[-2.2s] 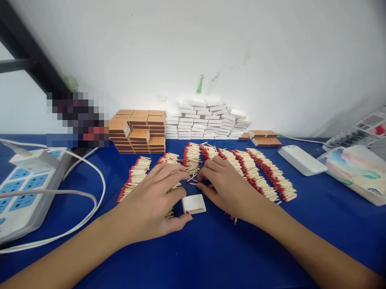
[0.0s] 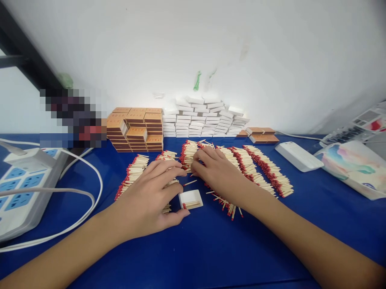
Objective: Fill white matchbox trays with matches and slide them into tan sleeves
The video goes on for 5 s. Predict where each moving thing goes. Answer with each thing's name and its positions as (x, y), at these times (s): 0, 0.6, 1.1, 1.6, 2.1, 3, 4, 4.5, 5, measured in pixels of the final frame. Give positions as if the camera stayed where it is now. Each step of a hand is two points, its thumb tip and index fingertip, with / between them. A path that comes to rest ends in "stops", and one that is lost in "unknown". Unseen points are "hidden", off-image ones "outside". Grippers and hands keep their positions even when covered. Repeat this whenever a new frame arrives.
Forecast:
red-tipped match: (190, 183) (190, 183) (188, 182) (190, 182) (187, 195) hidden hidden hidden hidden
right hand: (199, 169)/(193, 169) (191, 173)/(186, 171) (197, 176)/(193, 179) (198, 176)/(198, 178) (196, 187)/(197, 191) (193, 176)/(196, 176) (193, 175)/(193, 178) (195, 178)/(199, 182) (198, 173)/(193, 173)

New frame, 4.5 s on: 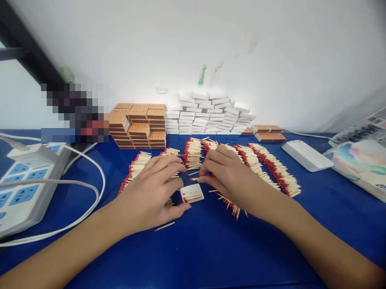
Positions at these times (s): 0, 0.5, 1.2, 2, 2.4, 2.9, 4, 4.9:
red-tipped match: (194, 173) (194, 173) (191, 178) (195, 183) (196, 181) (192, 195) hidden hidden
right hand: (198, 176)/(202, 180) (201, 171)/(196, 171) (197, 175)/(197, 178) (199, 180)/(202, 182) (200, 177)/(205, 180) (195, 187)/(199, 190) (203, 173)/(204, 177) (203, 181)/(208, 188)

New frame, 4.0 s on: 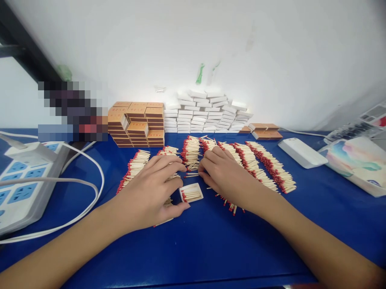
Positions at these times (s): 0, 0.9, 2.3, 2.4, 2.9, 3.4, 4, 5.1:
red-tipped match: hidden hidden (192, 177) (192, 184) (190, 188) hidden hidden hidden
left hand: (189, 201)/(179, 193) (188, 199)/(180, 189) (188, 198)/(180, 187) (187, 197)/(180, 187) (187, 197)/(181, 187) (188, 198)/(181, 188) (188, 198)/(181, 189) (184, 192)/(179, 184)
right hand: (201, 171)/(203, 174) (201, 178)/(206, 185) (203, 175)/(209, 182) (200, 180)/(207, 187) (198, 186)/(200, 193) (198, 169)/(197, 170) (195, 170)/(198, 174) (194, 177)/(193, 181)

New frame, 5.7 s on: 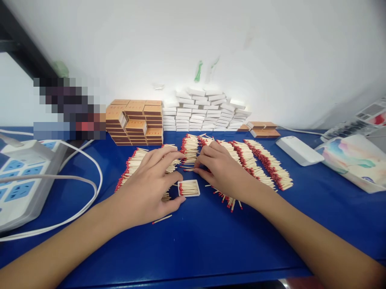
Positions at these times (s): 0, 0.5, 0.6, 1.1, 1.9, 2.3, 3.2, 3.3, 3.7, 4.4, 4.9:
red-tipped match: (189, 169) (192, 171) (192, 171) (193, 171) (188, 187) hidden hidden hidden hidden hidden hidden
red-tipped match: hidden (188, 169) (188, 169) (188, 169) (188, 169) (188, 169) (185, 170) (186, 171) (188, 171) (187, 185) hidden
right hand: (195, 167)/(197, 170) (199, 171)/(200, 172) (198, 170)/(200, 172) (198, 170)/(202, 173) (193, 187)/(199, 193) (193, 170)/(195, 171) (187, 167)/(188, 166) (187, 167)/(190, 167) (188, 170)/(193, 168) (188, 179)/(190, 182) (193, 165)/(190, 164)

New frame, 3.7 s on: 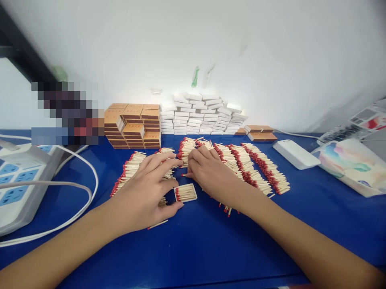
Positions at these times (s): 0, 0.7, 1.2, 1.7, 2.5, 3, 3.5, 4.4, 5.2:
red-tipped match: (186, 175) (183, 190) hidden hidden hidden hidden hidden hidden hidden
right hand: (186, 174)/(190, 171) (185, 183)/(187, 186) (190, 168)/(187, 168) (186, 168)/(188, 169) (192, 170)/(188, 171) (192, 168)/(187, 169) (188, 168)/(190, 170) (196, 166)/(191, 167) (198, 170)/(195, 173)

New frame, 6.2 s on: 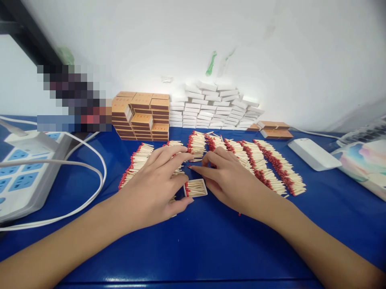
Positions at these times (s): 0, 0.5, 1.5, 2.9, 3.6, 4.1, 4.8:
red-tipped match: (193, 168) (193, 169) (195, 183) hidden hidden hidden hidden
right hand: (203, 174)/(191, 170) (197, 169)/(199, 171) (201, 177)/(203, 182) (206, 165)/(205, 166) (202, 159)/(203, 162) (204, 159)/(206, 162) (205, 167)/(206, 168)

